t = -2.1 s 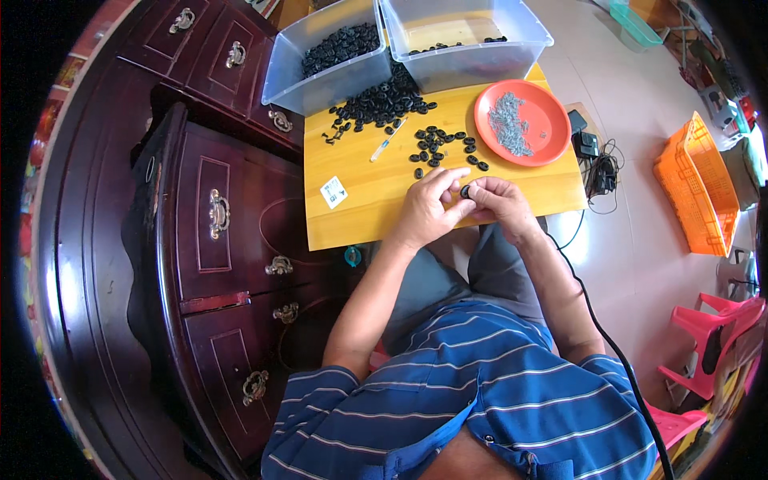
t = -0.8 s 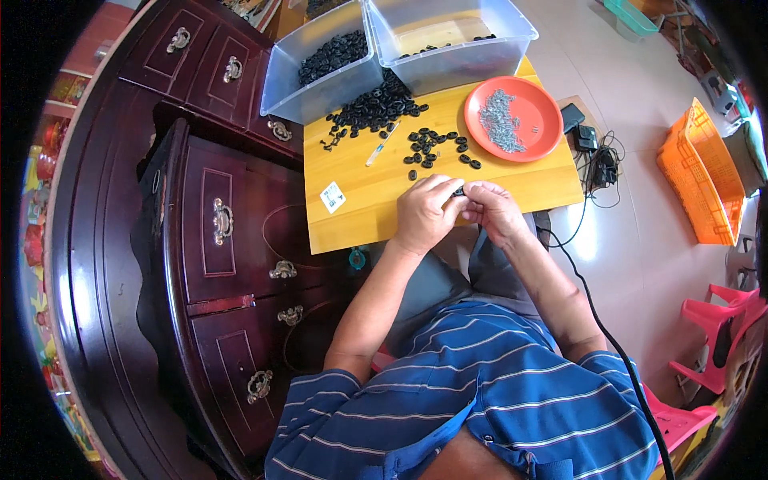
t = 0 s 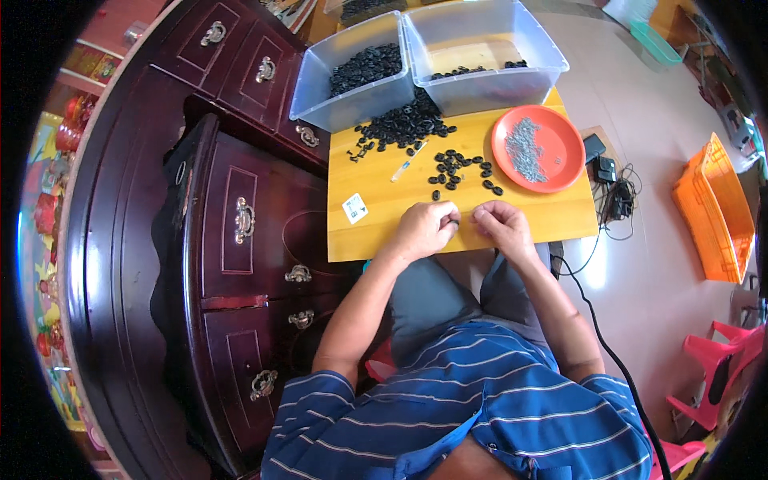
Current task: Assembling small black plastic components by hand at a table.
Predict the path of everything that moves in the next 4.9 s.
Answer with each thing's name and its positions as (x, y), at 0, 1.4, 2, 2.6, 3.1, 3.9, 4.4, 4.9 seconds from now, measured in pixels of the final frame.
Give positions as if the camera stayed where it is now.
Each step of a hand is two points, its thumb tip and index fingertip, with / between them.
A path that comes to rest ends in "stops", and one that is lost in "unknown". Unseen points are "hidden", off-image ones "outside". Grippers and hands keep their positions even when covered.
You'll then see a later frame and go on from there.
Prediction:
left hand: (452, 224)/(453, 220) (461, 183)/(457, 184) (461, 183)/(460, 180) (466, 185)/(460, 181) (436, 212)/(435, 207) (431, 225)/(431, 223) stops
right hand: (478, 212)/(475, 217) (485, 212)/(482, 217) (486, 208)/(484, 212) (487, 206)/(485, 211) (480, 194)/(482, 186) (465, 202)/(466, 195) (468, 173)/(470, 165) (465, 169)/(470, 165)

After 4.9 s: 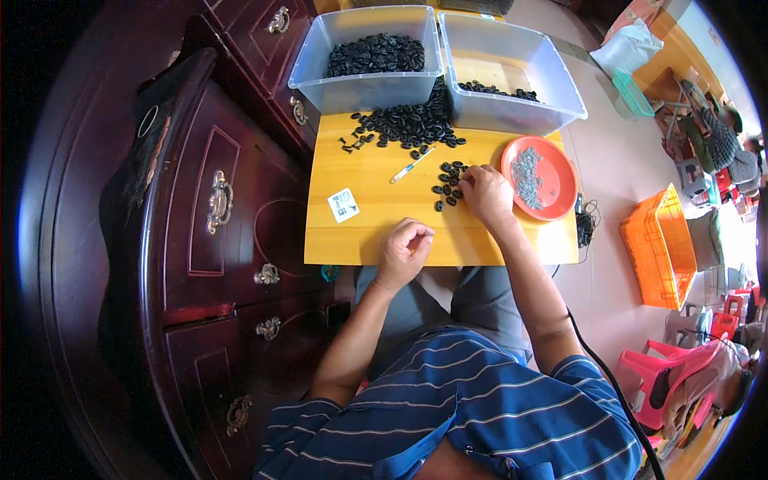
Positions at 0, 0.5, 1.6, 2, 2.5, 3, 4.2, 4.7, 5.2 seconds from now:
black oval plastic piece: hidden hidden (466, 229) (464, 229) (462, 230) (460, 230) (467, 225) (483, 213) (484, 207)
black oval plastic piece: (439, 205) (439, 205) (439, 205) (439, 205) (439, 205) (439, 205) (444, 219) (483, 247) (494, 258)
left hand: (428, 237)/(429, 235) (427, 238)/(429, 236) (455, 225)/(450, 218) (455, 227)/(451, 221) (455, 228)/(452, 223) (455, 229)/(453, 222) (442, 222)/(442, 216) (475, 248)/(476, 242) (486, 260)/(492, 251)
right hand: (465, 183)/(468, 180) (464, 183)/(470, 182) (471, 229)/(469, 222) (469, 230)/(467, 227) (466, 230)/(464, 229) (464, 229)/(463, 227) (472, 225)/(471, 221) (491, 212)/(488, 208) (492, 207)/(487, 206)

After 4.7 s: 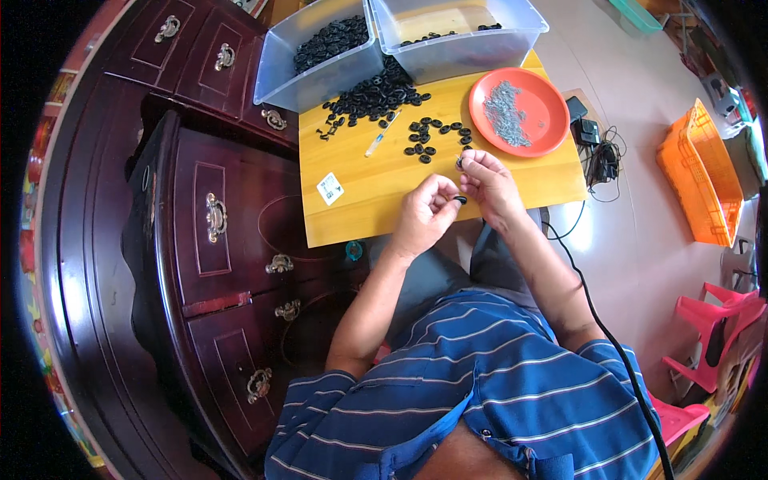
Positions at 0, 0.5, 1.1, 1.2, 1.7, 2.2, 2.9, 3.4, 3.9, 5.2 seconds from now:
black oval plastic piece: (460, 163) (459, 157) (455, 161) (455, 164) (449, 167) (451, 174) (446, 184) stops
black oval plastic piece: (461, 199) (473, 209) (475, 210) (474, 210) (465, 213) (433, 190) (432, 185) (437, 185) stops
left hand: (456, 202)/(456, 195) (469, 213)/(474, 201) (472, 214)/(474, 203) (471, 215)/(473, 205) (465, 219)/(469, 206) (435, 197)/(436, 181) (433, 192)/(434, 175) (438, 194)/(439, 177) (437, 195)/(445, 179) (444, 192)/(442, 172)
right hand: (466, 161)/(465, 158) (467, 155)/(464, 155) (463, 160)/(461, 156) (461, 163)/(459, 159) (455, 167)/(453, 163) (456, 171)/(455, 168) (450, 181)/(448, 174) (448, 183)/(448, 177) (448, 185)/(448, 179) (453, 177)/(447, 182)

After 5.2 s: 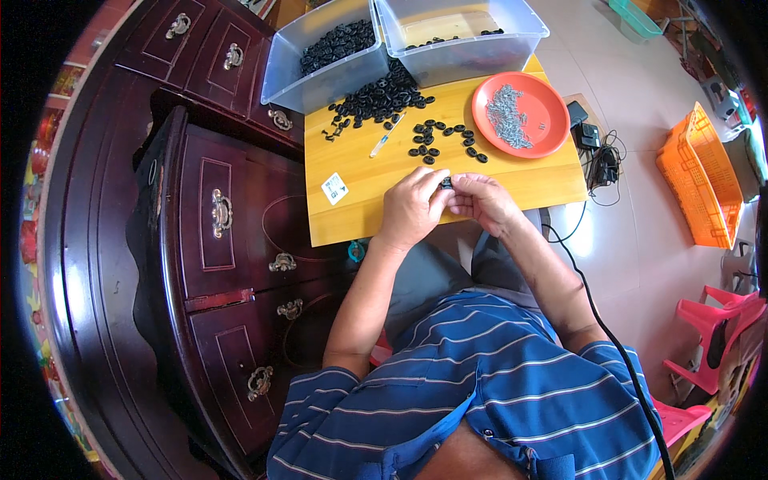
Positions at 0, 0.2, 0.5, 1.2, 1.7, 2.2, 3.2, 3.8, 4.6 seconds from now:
black oval plastic piece: (448, 182) (447, 184) (448, 184) (443, 183) (433, 190) hidden hidden hidden hidden
black oval plastic piece: (445, 182) (445, 184) (445, 186) (441, 183) (430, 190) hidden hidden hidden hidden
left hand: (447, 192)/(445, 172) (449, 193)/(448, 175) (449, 191)/(450, 176) (446, 192)/(445, 174) (432, 198)/(435, 192) (366, 91)/(355, 61) (458, 149)/(453, 145) (391, 195)/(391, 191) (395, 194)/(394, 191)
right hand: (456, 178)/(451, 183) (457, 178)/(452, 183) (457, 180)/(452, 184) (452, 179)/(448, 185) (446, 187)/(445, 193) (454, 180)/(451, 189) (455, 180)/(452, 188) (450, 150)/(448, 144) (445, 139)/(449, 137)

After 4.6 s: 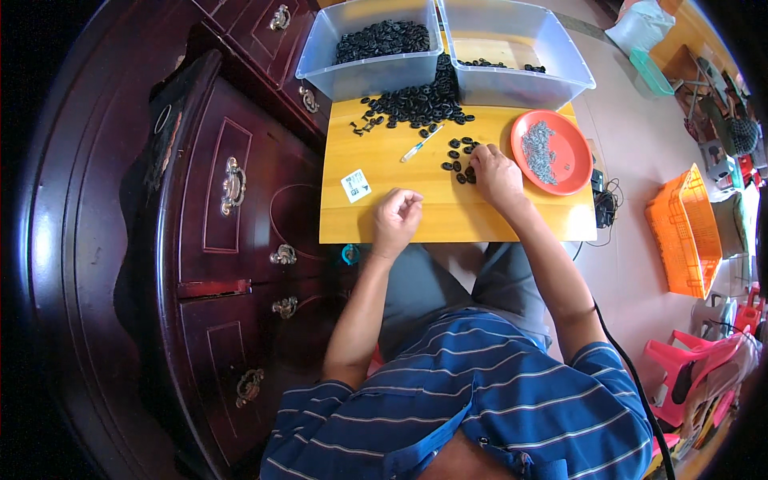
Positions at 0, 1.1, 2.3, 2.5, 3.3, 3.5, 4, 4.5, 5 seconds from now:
left hand: (418, 203)/(418, 200) (497, 201)/(499, 195) (503, 205)/(501, 192) (502, 205)/(501, 193) (503, 205)/(502, 193) (503, 206)/(502, 194) (500, 206)/(500, 195) (497, 209)/(498, 197) (469, 190)/(469, 174)
right hand: (476, 159)/(479, 158) (517, 204)/(517, 203) (515, 206)/(517, 202) (515, 206)/(517, 202) (514, 207)/(517, 202) (513, 208)/(516, 203) (511, 207)/(514, 202) (506, 209)/(509, 205) (513, 203)/(515, 198)

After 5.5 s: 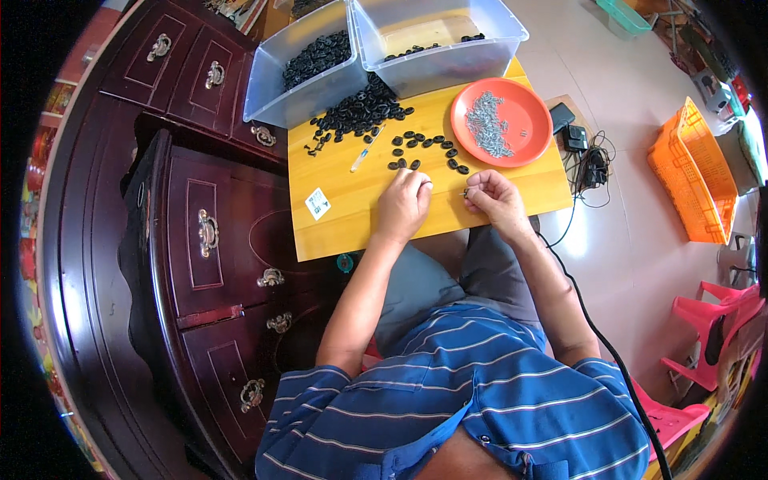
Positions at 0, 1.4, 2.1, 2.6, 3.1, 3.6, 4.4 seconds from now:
black oval plastic piece: (467, 192) (447, 197) (446, 198) (447, 201) (446, 202) (445, 200) (445, 193)
black oval plastic piece: (428, 184) (436, 198) (440, 200) (443, 202) (442, 202) (442, 200) (443, 194)
left hand: (426, 184)/(426, 180) (441, 208)/(438, 191) (444, 210)/(441, 193) (447, 212)/(446, 196) (446, 213)/(447, 196) (448, 210)/(448, 193) (448, 200)/(445, 183)
right hand: (470, 191)/(470, 184) (452, 195)/(451, 188) (453, 196)/(453, 189) (453, 198)/(453, 193) (451, 200)/(453, 194) (450, 198)/(455, 193) (451, 191)/(457, 187)

